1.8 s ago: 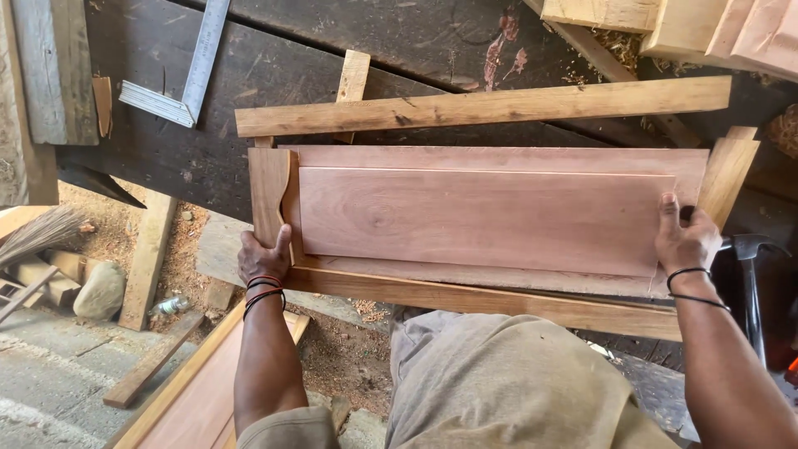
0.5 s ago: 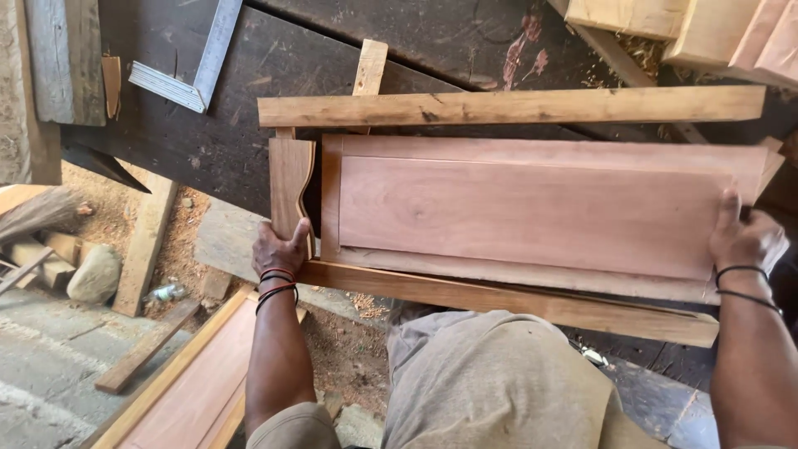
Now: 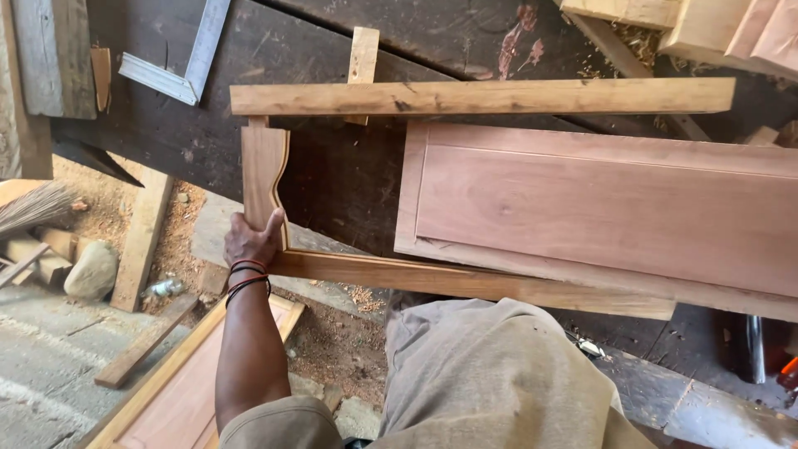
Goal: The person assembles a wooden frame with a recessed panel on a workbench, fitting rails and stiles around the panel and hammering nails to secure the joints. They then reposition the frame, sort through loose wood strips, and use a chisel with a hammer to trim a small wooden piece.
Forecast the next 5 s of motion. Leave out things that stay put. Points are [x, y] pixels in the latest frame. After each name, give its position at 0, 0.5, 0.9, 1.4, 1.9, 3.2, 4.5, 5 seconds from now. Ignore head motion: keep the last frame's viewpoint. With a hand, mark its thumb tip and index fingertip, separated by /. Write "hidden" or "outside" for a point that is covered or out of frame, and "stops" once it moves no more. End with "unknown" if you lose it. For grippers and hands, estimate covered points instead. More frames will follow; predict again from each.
pink wooden panel: [536, 207] [564, 195] stops
curved grooved wooden rail: [263, 181] [271, 182] [278, 181] [283, 180] [279, 178] [255, 159] [224, 140] [225, 123]
long grooved wooden stile: [474, 283] [474, 283] [461, 279] [445, 271] [448, 276] [410, 233] [298, 130] hidden
long knotty wooden stile: [484, 97] [484, 97] [484, 97] [484, 97] [484, 97] [488, 60] outside outside
short wooden rail with tenon: [764, 139] [777, 114] stops
left hand: [285, 212]/[248, 222] [273, 204]/[260, 221] [275, 205]/[266, 219] [271, 203]/[273, 218] [261, 201]/[270, 215] [224, 176]/[237, 197] [161, 149]/[193, 127] [141, 102]/[201, 106]

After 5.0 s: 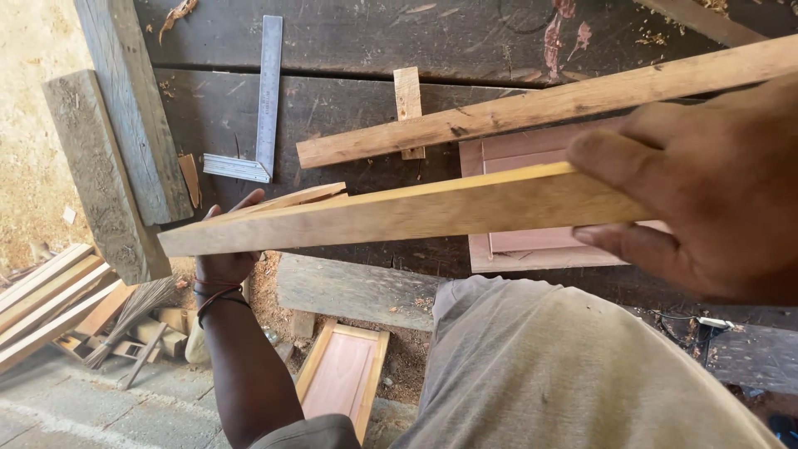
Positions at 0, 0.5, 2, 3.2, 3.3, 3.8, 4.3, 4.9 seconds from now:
curved grooved wooden rail: [284, 203] hidden [377, 165] [369, 147] [379, 154] [401, 164] [314, 158] [370, 203]
long grooved wooden stile: [480, 203] [477, 200] [540, 233] [542, 210] [546, 215] [550, 224] [616, 224] [652, 242]
left hand: [214, 204]/[261, 193] [220, 206]/[259, 194] [303, 123]/[334, 159] [332, 108]/[343, 125] [337, 114]/[345, 138] [361, 124]/[367, 132] [308, 155]/[321, 145] [310, 180]/[377, 182]
right hand: [591, 236]/[582, 148] [566, 240]/[570, 146] [511, 254]/[510, 248] [525, 240]/[522, 224] [526, 244]/[524, 229] [533, 247]/[530, 234] [591, 227]/[583, 207] [530, 240]/[550, 200]

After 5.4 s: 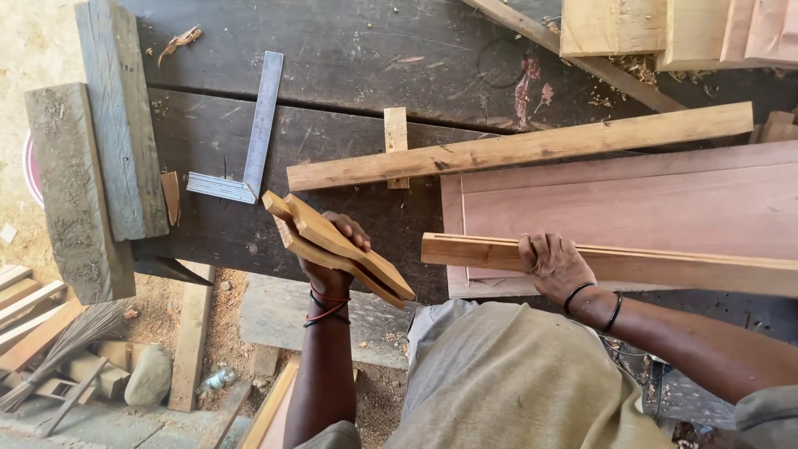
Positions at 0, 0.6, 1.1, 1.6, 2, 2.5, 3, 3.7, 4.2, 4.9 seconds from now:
curved grooved wooden rail: [337, 247] [344, 246] [353, 246] [372, 245] [368, 246] [396, 226] [400, 220] stops
long grooved wooden stile: [617, 264] [623, 268] [622, 269] [620, 274] [621, 272] [634, 276] stops
left hand: [298, 231]/[344, 231] [314, 228]/[355, 233] [316, 226]/[362, 233] [324, 225]/[377, 229] [325, 226]/[367, 223] [356, 204]/[393, 202] [375, 194]/[407, 196] [363, 193]/[404, 196] stops
right hand: [535, 262]/[531, 235] [541, 276]/[519, 250] [535, 276]/[519, 246] [538, 286]/[531, 245] [538, 286]/[533, 242] [545, 292]/[541, 244] stops

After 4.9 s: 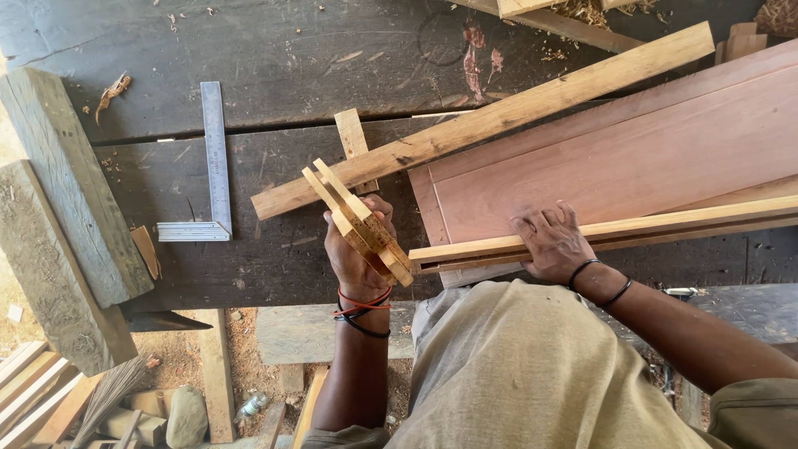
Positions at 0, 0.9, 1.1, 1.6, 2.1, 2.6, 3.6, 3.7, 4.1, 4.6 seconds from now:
curved grooved wooden rail: [359, 222] [354, 223] [354, 223] [355, 223] [344, 242] [320, 262] [275, 265] [271, 270] [277, 283] [320, 304]
long grooved wooden stile: [611, 234] [613, 236] [613, 236] [614, 236] [612, 238] [595, 236] [595, 228] [593, 226] [576, 173] [518, 122]
left hand: [321, 207]/[362, 202] [336, 204]/[356, 202] [336, 203]/[356, 202] [338, 204]/[356, 201] [316, 217]/[340, 193] [284, 258]/[304, 222] [226, 281]/[252, 231] [224, 284]/[252, 239] [235, 284]/[263, 259] [281, 308]/[298, 285]
right hand: [527, 265]/[516, 221] [528, 265]/[516, 223] [528, 265]/[516, 223] [528, 265]/[516, 222] [528, 267]/[518, 222] [522, 270]/[516, 222] [554, 239]/[537, 217] [555, 235]/[537, 218] [484, 190]/[476, 180] [430, 142]/[418, 129]

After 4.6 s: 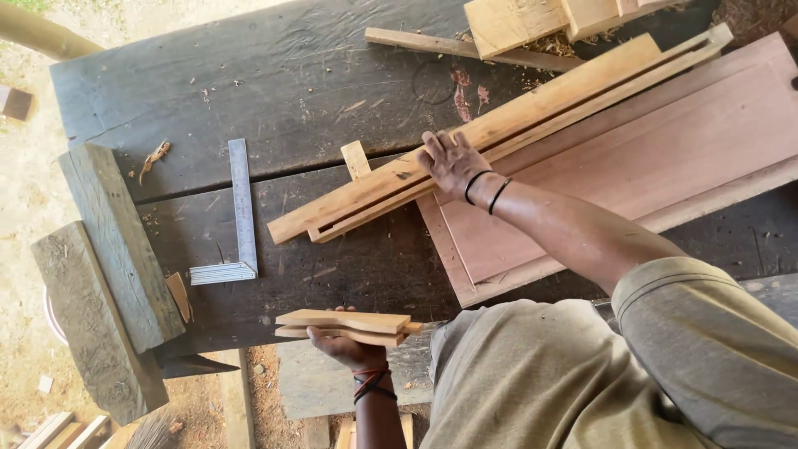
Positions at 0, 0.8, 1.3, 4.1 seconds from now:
curved grooved wooden rail: [345, 327] [365, 255] [360, 267] [360, 267]
long grooved wooden stile: [524, 140] [492, 174] stops
left hand: [308, 332]/[323, 310] [356, 261]/[346, 265] [364, 264]/[334, 264] [499, 299]/[482, 279]
right hand: [443, 167]/[431, 157] [705, 214]/[746, 187] [794, 245]/outside outside

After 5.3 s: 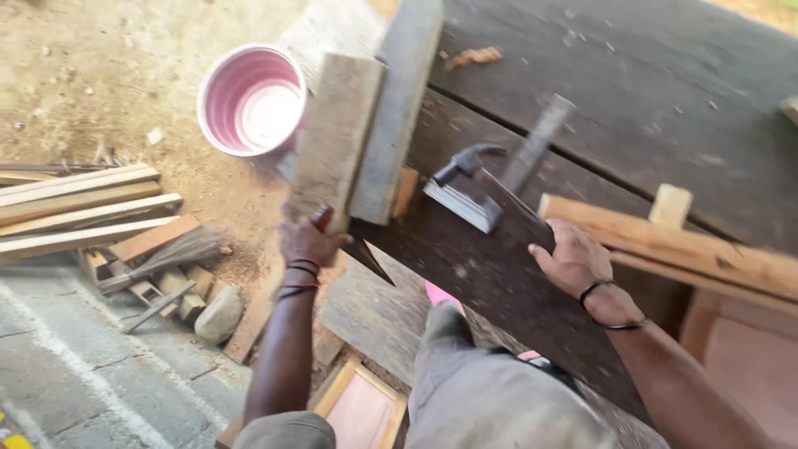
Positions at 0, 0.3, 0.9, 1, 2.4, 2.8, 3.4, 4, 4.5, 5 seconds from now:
curved grooved wooden rail: [594, 272] [594, 272] [594, 272] [594, 272] [594, 272] [627, 291] [453, 236] [354, 149] [347, 126] [347, 126]
claw hammer: [501, 193] [495, 174] [507, 162] [513, 155] [662, 320] [737, 395] [680, 354] [497, 275] [487, 305] [504, 388]
red-handled chisel: [319, 221] [312, 209] [255, 330] [243, 375] [430, 51] [565, 275] [433, 241] [322, 150] [387, 232] [423, 233]
rough brown weathered plank: [334, 143] [351, 146] [283, 248] [239, 288] hidden [264, 246] stops
grey weathered wooden beam: [399, 106] [399, 106] [399, 106] [399, 106] outside [453, 14] stops
left hand: [348, 239]/[303, 224] [339, 224]/[316, 207] [276, 317]/[274, 304] [247, 343]/[251, 343] [483, 68]/[455, 49] [602, 299]/[618, 293] [449, 239]/[451, 226] [349, 155]/[362, 147] [404, 249]/[410, 230] [435, 273]/[450, 249]
right hand: [533, 250]/[547, 232] [515, 223]/[531, 214] [522, 213]/[539, 199] [527, 208]/[543, 196] [610, 360]/[626, 374] [672, 397]/[665, 406] [632, 375]/[642, 379] [457, 297]/[467, 291] [454, 313]/[465, 303] [476, 380]/[478, 379]

